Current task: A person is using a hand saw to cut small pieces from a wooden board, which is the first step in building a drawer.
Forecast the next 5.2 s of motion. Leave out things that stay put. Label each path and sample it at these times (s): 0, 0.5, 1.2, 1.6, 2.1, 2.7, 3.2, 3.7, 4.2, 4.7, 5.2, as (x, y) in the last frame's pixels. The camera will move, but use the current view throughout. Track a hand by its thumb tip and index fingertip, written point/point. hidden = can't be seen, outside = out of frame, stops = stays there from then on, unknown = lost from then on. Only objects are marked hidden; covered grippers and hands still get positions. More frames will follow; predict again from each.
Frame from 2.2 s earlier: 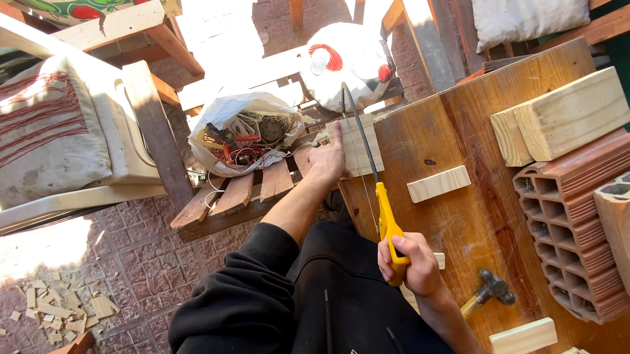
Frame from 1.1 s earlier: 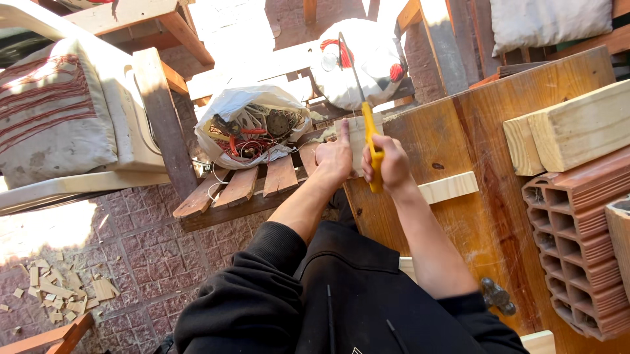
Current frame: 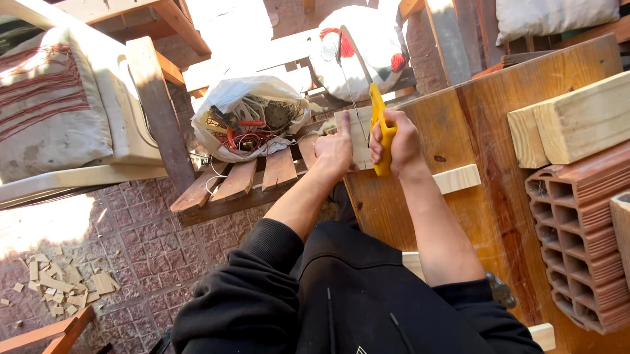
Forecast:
yellow-handled coping saw: (374, 90) (369, 106) (381, 164) (384, 136) (359, 73) (399, 184) (370, 105) (375, 100) (389, 172) (367, 105) (393, 179)
right hand: (388, 112)/(380, 141) (374, 130)/(368, 164) (397, 202)/(383, 237) (400, 170)/(391, 206) (365, 91)/(359, 122) (418, 225)/(410, 262) (382, 134)/(375, 164) (387, 126)/(379, 159) (404, 212)/(393, 244) (379, 136)/(372, 166) (406, 217)/(397, 247)

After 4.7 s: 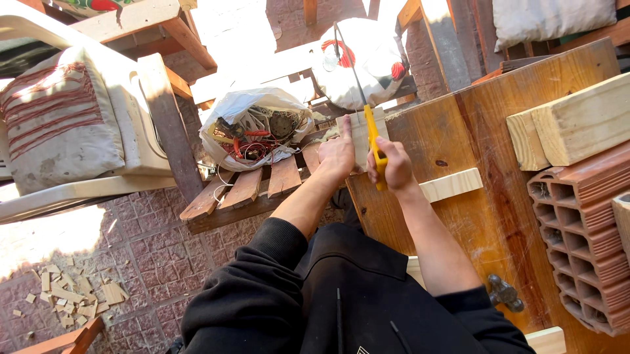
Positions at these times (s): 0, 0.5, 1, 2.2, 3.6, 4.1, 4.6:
yellow-handled coping saw: (368, 111) (395, 181) (366, 98) (385, 161) stops
right hand: (381, 140)/(375, 170) (410, 218)/(402, 248) (379, 128)/(370, 157) (397, 194)/(387, 215) stops

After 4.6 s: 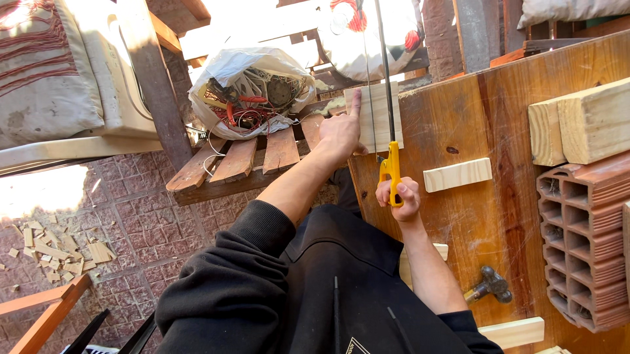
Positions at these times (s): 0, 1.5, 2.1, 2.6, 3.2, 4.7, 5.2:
yellow-handled coping saw: (394, 148) (391, 151) (397, 186) (392, 146) (393, 144) (398, 143) (396, 151)
right hand: (401, 184)/(387, 203) (398, 189)/(385, 204) (402, 221)/(388, 238) (395, 183)/(383, 200) (399, 184)/(385, 202) (399, 188)/(387, 199) (393, 194)/(384, 203)

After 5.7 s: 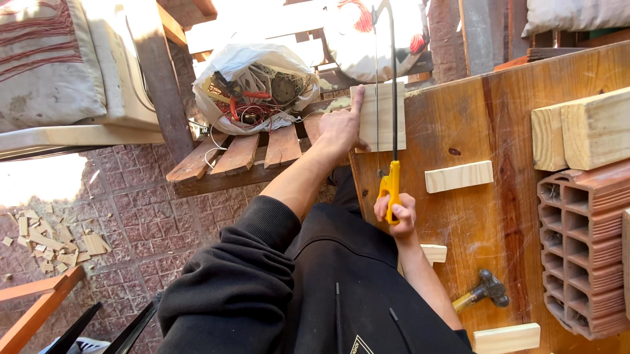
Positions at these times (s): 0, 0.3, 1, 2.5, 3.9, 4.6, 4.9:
yellow-handled coping saw: (395, 166) (391, 175) (397, 201) (428, 179) (404, 109) (385, 64) (390, 64)
left hand: (369, 150)/(359, 86) (369, 150)/(360, 86) (369, 152)/(361, 87) (369, 150)/(358, 86) (370, 152)/(356, 96) stops
right hand: (396, 204)/(384, 214) (391, 216)/(381, 224) (400, 244)/(389, 254) (421, 240)/(420, 255) (392, 159)/(394, 171) (376, 115)/(378, 127) (379, 117)/(383, 130)

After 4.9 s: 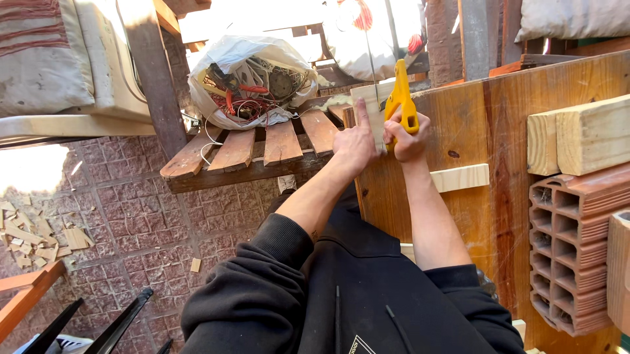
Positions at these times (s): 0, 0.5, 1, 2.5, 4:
yellow-handled coping saw: (401, 67) (403, 75) (400, 132) (403, 82) (401, 177)
left hand: (380, 151)/(359, 101) (384, 152)/(359, 99) (386, 152)/(360, 99) (368, 155)/(363, 103) (369, 153)/(361, 102)
right hand: (387, 120)/(389, 133) (385, 132)/(391, 145) (388, 185)/(392, 193) (386, 134)/(387, 145) (379, 215)/(385, 228)

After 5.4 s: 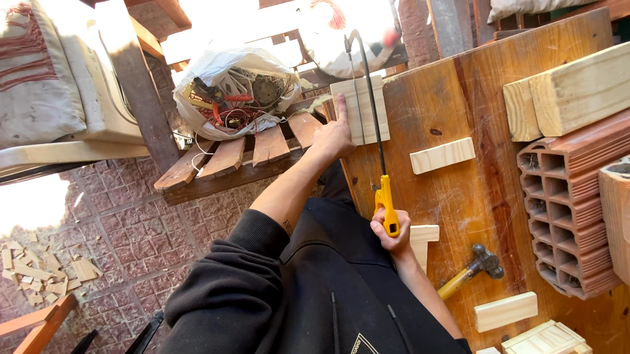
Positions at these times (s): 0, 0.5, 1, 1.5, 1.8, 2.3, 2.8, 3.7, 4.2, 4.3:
yellow-handled coping saw: (385, 181) (379, 151) (385, 139) (382, 140) (382, 142) (382, 138) (384, 166) (418, 163) (400, 180) (402, 181)
left hand: (350, 143)/(340, 94) (353, 142)/(341, 93) (353, 139)/(340, 92) (357, 138)/(342, 91) (358, 139)/(341, 90) (358, 139)/(344, 89) (358, 140)/(343, 92) (354, 143)/(343, 93) (356, 143)/(369, 120) (352, 105)/(348, 78)
right hand: (372, 216)/(379, 228) (366, 189)/(373, 201) (370, 182)/(377, 195) (369, 180)/(376, 194) (369, 180)/(376, 194) (372, 178)/(377, 190) (372, 205)/(379, 218) (404, 207)/(407, 220) (391, 215)/(397, 226) (392, 217)/(397, 228)

